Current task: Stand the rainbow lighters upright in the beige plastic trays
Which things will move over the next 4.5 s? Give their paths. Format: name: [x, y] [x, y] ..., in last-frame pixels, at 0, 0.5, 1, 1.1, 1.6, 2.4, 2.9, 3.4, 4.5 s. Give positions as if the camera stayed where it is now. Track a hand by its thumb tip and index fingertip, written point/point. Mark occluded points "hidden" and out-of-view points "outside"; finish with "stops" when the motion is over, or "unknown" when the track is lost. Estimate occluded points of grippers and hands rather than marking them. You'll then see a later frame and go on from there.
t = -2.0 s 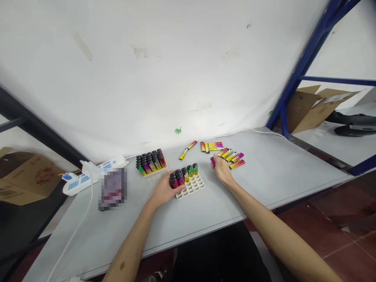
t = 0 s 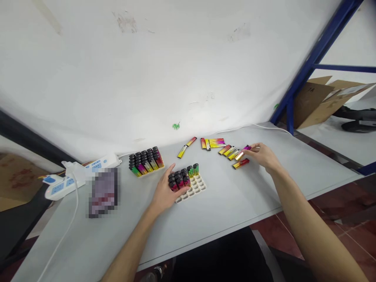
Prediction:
purple and yellow lighter: [243, 152] [225, 149] [206, 159] [208, 162] [208, 167] [210, 166] [201, 176] [193, 178] [193, 179]
right hand: [241, 150]/[249, 149] [224, 141]/[220, 147] [204, 153]/[203, 159] [206, 152]/[204, 164] [206, 158]/[210, 173] [209, 156]/[210, 172] [199, 174]/[200, 171] [192, 179]/[190, 176] [224, 142]/[223, 143]

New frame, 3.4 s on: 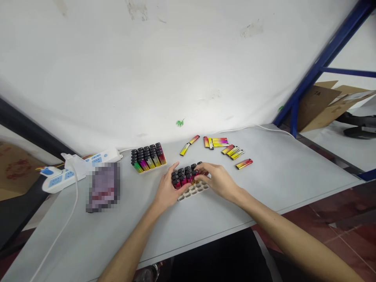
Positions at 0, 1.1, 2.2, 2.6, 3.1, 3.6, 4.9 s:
purple and yellow lighter: [220, 141] [220, 141] [223, 142] [216, 161] [214, 164] [214, 164] [205, 175]
left hand: [188, 183]/[178, 163] [188, 184]/[179, 164] [188, 184]/[178, 164] [188, 184]/[178, 164] [188, 183]/[179, 164] [188, 183]/[179, 164] [184, 189]/[178, 178]
right hand: [196, 177]/[194, 173] [228, 141]/[226, 142] [222, 139]/[223, 142] [214, 150]/[215, 168] [211, 156]/[215, 172] [212, 156]/[214, 173] [204, 174]/[205, 174]

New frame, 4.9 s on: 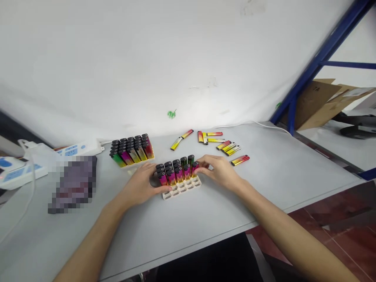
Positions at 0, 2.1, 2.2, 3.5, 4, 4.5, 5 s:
red and yellow lighter: [187, 134] hidden [207, 148] [212, 150] [191, 170] [169, 172] [170, 171]
left hand: [171, 186]/[165, 175] [173, 177]/[163, 173] [172, 176]/[162, 173] [176, 185]/[165, 165] [172, 179]/[166, 169] [175, 178]/[168, 168] [175, 178]/[169, 166]

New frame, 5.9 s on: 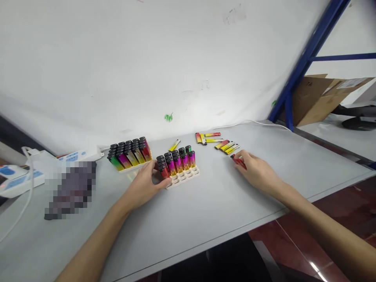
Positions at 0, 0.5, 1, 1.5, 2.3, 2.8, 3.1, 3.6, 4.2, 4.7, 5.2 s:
red and yellow lighter: [239, 162] [204, 144] [211, 154] [213, 151] [189, 164] [171, 170] [170, 173] stops
red and yellow lighter: [222, 144] [222, 144] [222, 144] [222, 144] [222, 144] [222, 144] [222, 144] [222, 143] [210, 146] [214, 149] [213, 151]
left hand: [172, 177]/[164, 169] [171, 178]/[162, 172] [172, 179]/[163, 170] [171, 178]/[164, 167] [173, 178]/[165, 168] [178, 177]/[168, 158] [177, 174]/[168, 157] [177, 174]/[167, 158] [175, 176]/[167, 162] [177, 179]/[164, 157] [177, 178]/[161, 154]
right hand: [236, 164]/[236, 161] [202, 143]/[200, 149] [209, 144]/[215, 160] [210, 142]/[216, 157] [190, 160]/[192, 157] [177, 168]/[175, 165] [181, 159]/[190, 164] [214, 146]/[227, 149] [204, 142]/[204, 148] [212, 140]/[218, 155] [210, 140]/[217, 156]

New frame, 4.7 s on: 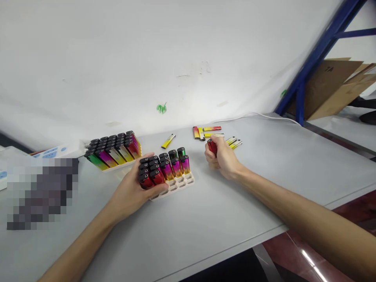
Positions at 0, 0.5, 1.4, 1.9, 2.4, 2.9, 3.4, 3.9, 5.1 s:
red and yellow lighter: [213, 147] [212, 149] [181, 171] [170, 174] stops
red and yellow lighter: [196, 132] [196, 132] [196, 132] [196, 132] [196, 132] [193, 147] [198, 149] [202, 142] [206, 145]
left hand: [168, 182]/[154, 155] [168, 181]/[150, 151] [171, 186]/[154, 154] [172, 185]/[154, 154] [171, 183]/[152, 153] [169, 186]/[152, 153] [164, 189]/[151, 153] [163, 188]/[155, 166] [163, 186]/[156, 169]
right hand: [210, 136]/[217, 154] [207, 136]/[216, 155] [181, 173]/[186, 164] [170, 177]/[172, 172] [180, 149]/[193, 161] [197, 149]/[200, 150] [201, 153]/[202, 153] [200, 147]/[196, 146] [204, 131]/[204, 152]

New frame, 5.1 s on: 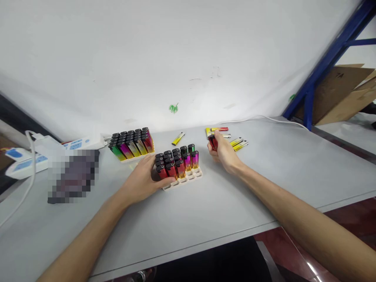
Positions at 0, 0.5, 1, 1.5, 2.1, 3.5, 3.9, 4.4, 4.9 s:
red and yellow lighter: [213, 143] [204, 154] [190, 165] [191, 164] [189, 166] stops
red and yellow lighter: [220, 129] [220, 129] [220, 129] [220, 129] [220, 129] [219, 152] [220, 151] [221, 150] [212, 150]
left hand: [175, 177]/[167, 162] [175, 181]/[169, 162] [175, 181]/[169, 162] [176, 181]/[169, 163] [175, 181]/[169, 164] [174, 182]/[169, 164] [173, 186]/[168, 163] [172, 194]/[168, 163] [171, 193]/[166, 165]
right hand: [213, 130]/[212, 149] [206, 146]/[207, 147] [192, 167]/[195, 160] [193, 164]/[195, 157] [223, 123]/[219, 123] [215, 137]/[220, 158] [217, 137]/[221, 156] [218, 139]/[222, 155] [210, 148]/[211, 151]

